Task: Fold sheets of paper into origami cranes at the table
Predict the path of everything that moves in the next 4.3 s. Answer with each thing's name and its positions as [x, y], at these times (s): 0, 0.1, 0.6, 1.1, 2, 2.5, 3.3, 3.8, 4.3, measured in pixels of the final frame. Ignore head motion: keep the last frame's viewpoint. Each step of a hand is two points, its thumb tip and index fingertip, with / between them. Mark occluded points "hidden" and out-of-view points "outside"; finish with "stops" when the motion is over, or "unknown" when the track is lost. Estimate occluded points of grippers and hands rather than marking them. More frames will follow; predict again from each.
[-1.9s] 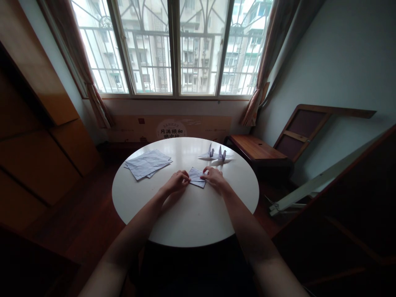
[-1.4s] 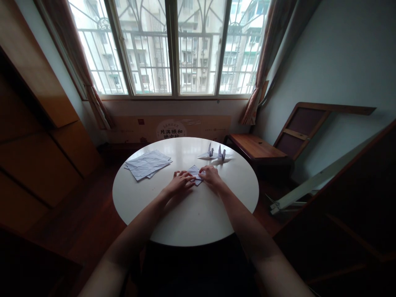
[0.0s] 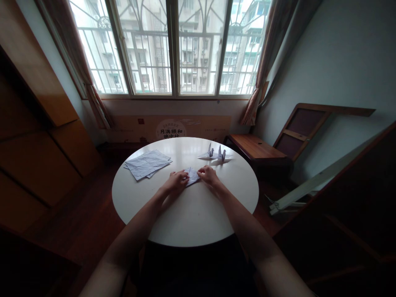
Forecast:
right hand: [198, 173]/[198, 173] [196, 171]/[197, 175] [193, 176]/[192, 177] [192, 179]/[191, 178] [196, 175]/[193, 175] [195, 178]/[193, 177] [201, 175]/[195, 175] [192, 176]/[189, 175] [195, 177]/[192, 177]

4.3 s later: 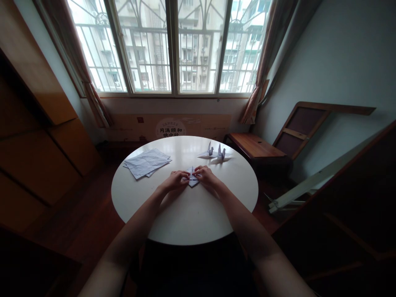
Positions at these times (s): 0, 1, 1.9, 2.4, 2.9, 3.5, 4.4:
left hand: [188, 182]/[191, 181] [188, 181]/[190, 180] [189, 183]/[191, 180] [189, 183]/[192, 179] [190, 184]/[194, 181] [191, 190]/[192, 182] [189, 184]/[191, 180]

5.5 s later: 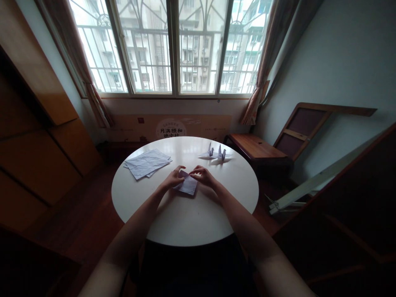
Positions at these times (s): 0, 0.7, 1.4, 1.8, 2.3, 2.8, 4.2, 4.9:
partly folded white origami paper: [187, 184] [190, 175] [189, 173] [189, 173] [189, 174] [189, 174] [191, 174] [193, 173]
left hand: [185, 179]/[186, 169] [192, 185]/[190, 181] [186, 179]/[188, 181] [186, 178]/[187, 180] [183, 179]/[183, 179] [177, 179]/[180, 180] [185, 178]/[188, 177] [185, 180]/[189, 181]
right hand: [190, 175]/[189, 174] [194, 176]/[193, 178] [194, 178]/[190, 177] [193, 178]/[191, 178] [196, 173]/[195, 174] [196, 173]/[196, 175] [195, 175]/[197, 176] [198, 173]/[203, 175]

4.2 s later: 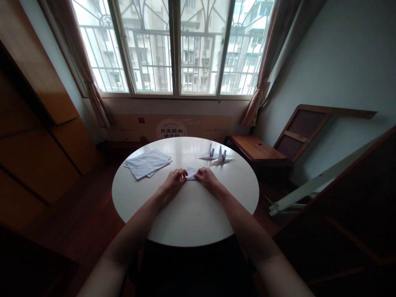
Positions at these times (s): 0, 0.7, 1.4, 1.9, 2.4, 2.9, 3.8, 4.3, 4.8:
partly folded white origami paper: [191, 174] [193, 174] [190, 171] [190, 176] [192, 178] [192, 179] stops
right hand: [195, 175]/[197, 177] [198, 174]/[203, 176] [198, 173]/[193, 173] [193, 176]/[188, 176] [196, 173]/[200, 174] [193, 176]/[194, 175] [193, 178]/[191, 178] [191, 181]/[189, 180] [191, 183]/[190, 183]

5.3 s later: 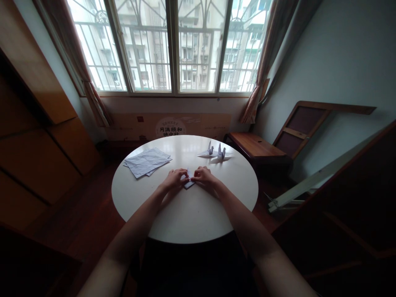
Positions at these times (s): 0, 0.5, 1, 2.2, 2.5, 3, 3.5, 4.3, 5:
left hand: [189, 180]/[188, 179] [189, 180]/[189, 179] [189, 182]/[190, 180] [188, 180]/[188, 178] [188, 180]/[188, 179] [188, 181]/[188, 178] [190, 186]/[191, 178] [188, 182]/[191, 178] [185, 176]/[189, 170]
right hand: [190, 179]/[195, 179] [193, 176]/[193, 174] [198, 174]/[192, 171] [191, 183]/[191, 177] [192, 178]/[192, 176] [192, 181]/[191, 176] [192, 176]/[192, 174] [189, 177]/[189, 178] [191, 175]/[191, 178]

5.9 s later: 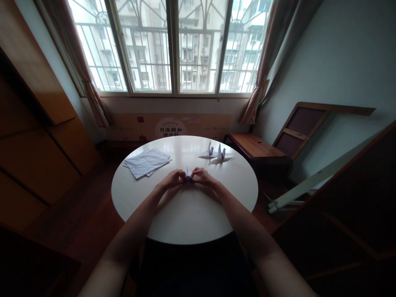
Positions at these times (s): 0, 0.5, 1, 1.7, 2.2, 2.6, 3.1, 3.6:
left hand: [185, 181]/[185, 182] [185, 179]/[185, 181] [186, 181]/[187, 181] [188, 183]/[188, 183] [189, 180]/[189, 177] [188, 181]/[190, 174] [190, 179]/[190, 177] [184, 176]/[188, 173]

